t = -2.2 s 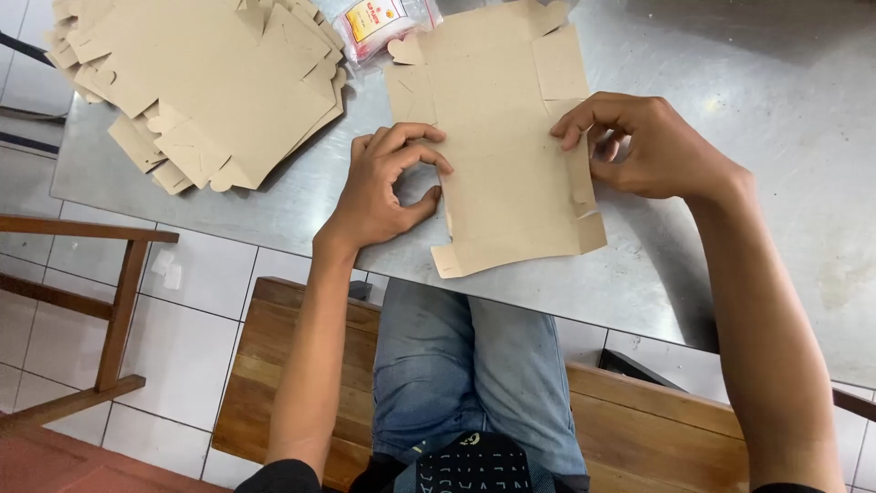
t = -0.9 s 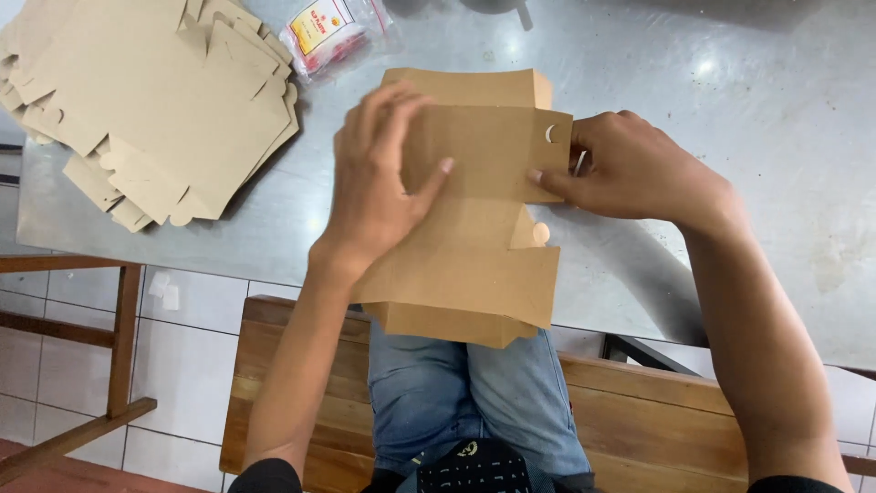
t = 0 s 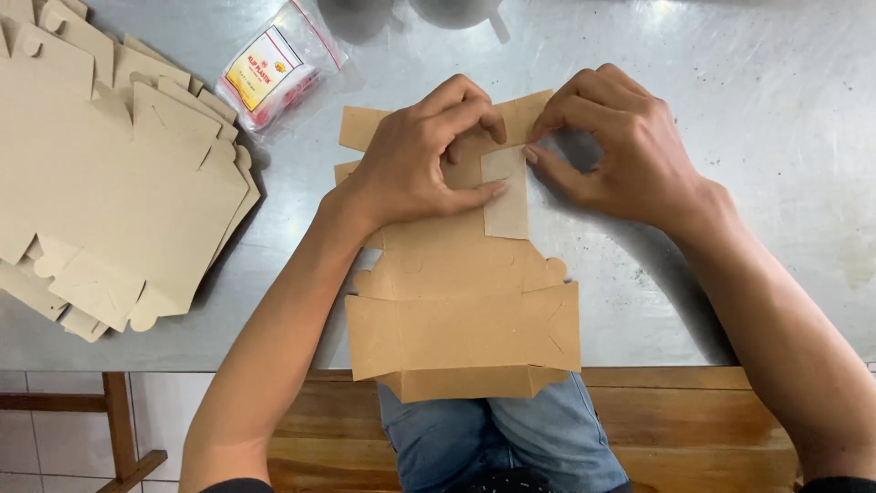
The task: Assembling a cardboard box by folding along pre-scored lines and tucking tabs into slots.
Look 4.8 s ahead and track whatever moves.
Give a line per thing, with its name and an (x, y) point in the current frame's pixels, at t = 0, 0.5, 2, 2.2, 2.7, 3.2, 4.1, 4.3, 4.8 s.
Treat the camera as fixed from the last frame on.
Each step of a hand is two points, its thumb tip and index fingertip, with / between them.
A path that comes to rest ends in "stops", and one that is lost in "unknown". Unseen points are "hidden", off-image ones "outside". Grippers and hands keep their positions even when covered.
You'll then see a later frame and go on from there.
left hand: (501, 192)/(492, 145) (502, 185)/(492, 173) stops
right hand: (528, 145)/(539, 137) (520, 165)/(544, 151) (520, 173)/(539, 144) (519, 199)/(536, 147) (519, 232)/(509, 120) (518, 174)/(518, 115) (517, 207)/(514, 119) (518, 233)/(505, 120) (519, 161)/(519, 113)

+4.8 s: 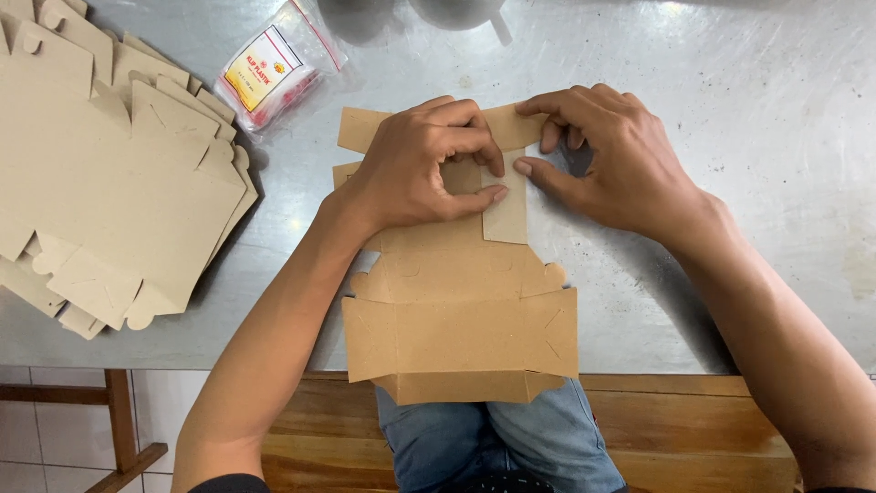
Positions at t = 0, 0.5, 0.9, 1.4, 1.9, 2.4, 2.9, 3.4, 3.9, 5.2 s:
left hand: (504, 189)/(494, 178) (506, 191)/(496, 177) (503, 187)/(493, 178) (480, 173)/(492, 180) (425, 171)/(410, 167) (363, 214)/(328, 178) (381, 180)/(398, 189) (380, 165)/(364, 159) (372, 194)/(366, 149) (378, 215)/(370, 150)
right hand: (521, 165)/(522, 116) (518, 192)/(519, 111) (516, 245)/(508, 115) (526, 166)/(521, 117) (524, 179)/(518, 119) (501, 213)/(463, 142) (503, 217)/(427, 176) (499, 230)/(401, 224) stops

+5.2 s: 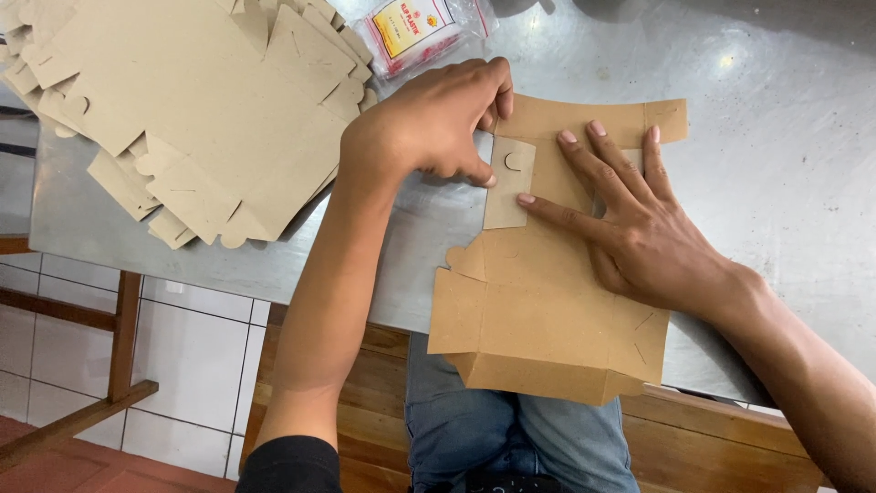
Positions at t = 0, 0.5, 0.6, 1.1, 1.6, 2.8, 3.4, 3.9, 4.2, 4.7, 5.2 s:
brown cardboard box blank: (556, 246) (557, 248) (557, 248) (555, 248) (556, 248) (560, 253) (561, 252) (560, 253) (561, 253) (566, 250) (691, 94)
left hand: (484, 187)/(496, 121) (487, 125)/(492, 119) (494, 145)/(494, 116) (483, 219)/(501, 119) (489, 175)/(498, 113) (485, 225)/(506, 119) (499, 151)/(500, 109) (493, 175)/(501, 109) (484, 222)/(505, 119) (549, 212)/(482, 128) (617, 17)/outside
right hand: (605, 223)/(524, 196) (608, 228)/(525, 199) (604, 226)/(527, 198) (601, 225)/(526, 197) (599, 225)/(528, 197) (602, 231)/(530, 196) (603, 228)/(532, 195) (603, 226)/(534, 196) (641, 203)/(582, 171) (731, 171)/(671, 157) (864, 84)/outside

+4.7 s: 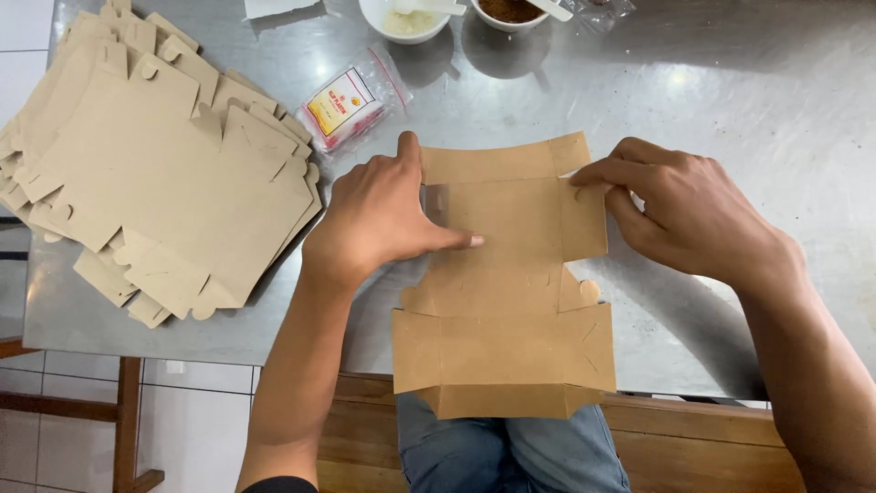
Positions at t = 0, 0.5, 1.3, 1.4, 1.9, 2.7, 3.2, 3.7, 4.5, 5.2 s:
brown cardboard box blank: (502, 278) (541, 140) (522, 183) (522, 185) (508, 178) (508, 178) (510, 177) (503, 185) (495, 180) (489, 178)
left hand: (479, 246)/(410, 184) (451, 99)/(404, 50) (461, 243)/(479, 267) (474, 247)/(494, 268) (498, 262)/(571, 212) (501, 260)/(567, 216) (501, 260)/(568, 217) (473, 283)/(515, 172) (456, 251)/(474, 156) (468, 268)/(485, 144)
right hand: (625, 189)/(578, 183) (695, 108)/(761, 13) (644, 196)/(621, 210) (626, 211)/(602, 220) (612, 230)/(578, 148) (575, 174)/(601, 107) (593, 209)/(602, 117) (601, 241)/(592, 134) (600, 238)/(592, 139) (503, 259)/(486, 243)

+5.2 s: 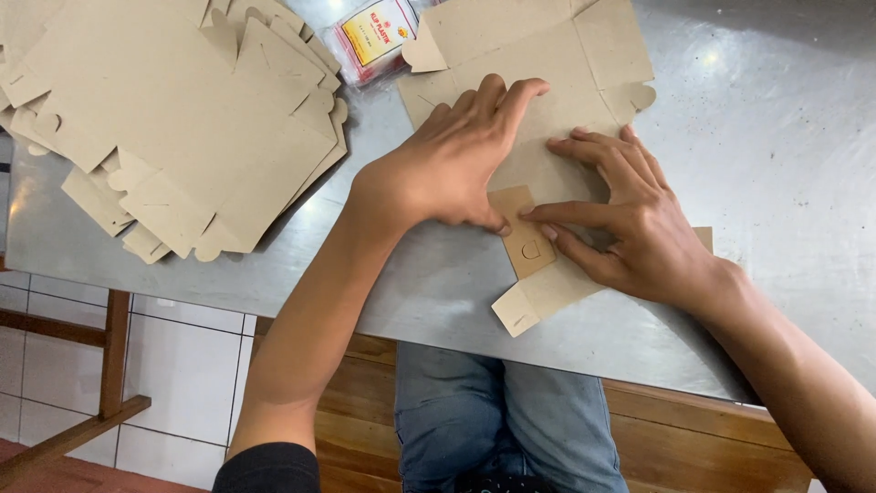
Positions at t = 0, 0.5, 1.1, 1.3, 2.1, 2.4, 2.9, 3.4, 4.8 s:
brown cardboard box blank: (542, 140) (541, 136) (559, 162) (552, 191) (545, 217) stops
left hand: (498, 237)/(541, 100) (526, 281)/(591, 132) (608, 225)/(605, 130) (613, 243)/(610, 167) (584, 186)/(620, 146) (600, 206)/(635, 104) (598, 202)/(631, 91) (598, 204)/(630, 99) (599, 203)/(628, 107)
right hand: (546, 233)/(529, 212) (549, 232)/(533, 217) (695, 105)/(682, 92) (669, 123)/(661, 130) (612, 201)/(585, 187) (615, 193)/(619, 128) (613, 227)/(620, 104) (604, 192)/(615, 112) (607, 189)/(616, 117)

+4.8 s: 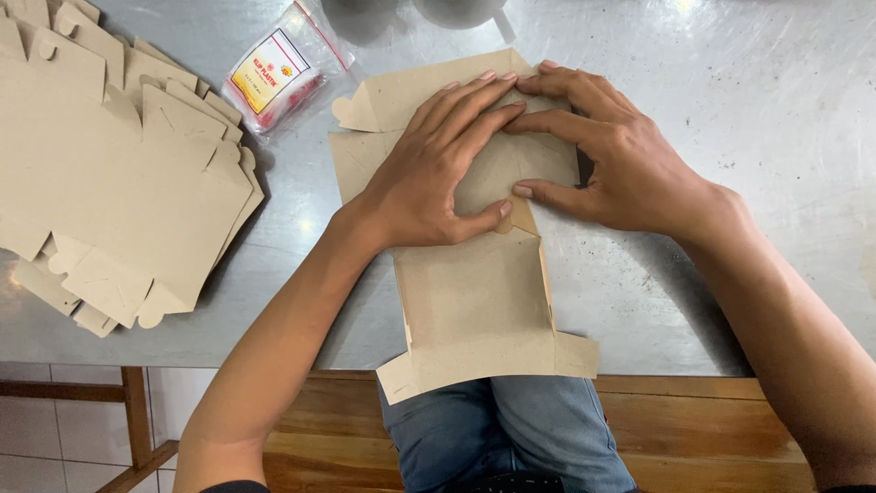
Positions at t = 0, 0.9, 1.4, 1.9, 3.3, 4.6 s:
left hand: (516, 204)/(522, 105) (515, 203)/(524, 109) (516, 204)/(525, 107) (482, 159)/(488, 81) (387, 220)/(402, 189) (392, 254)/(393, 176)
right hand: (518, 191)/(509, 119) (531, 221)/(505, 118) (521, 191)/(508, 120) (521, 214)/(499, 131) (482, 222)/(442, 206) (453, 274)/(407, 233)

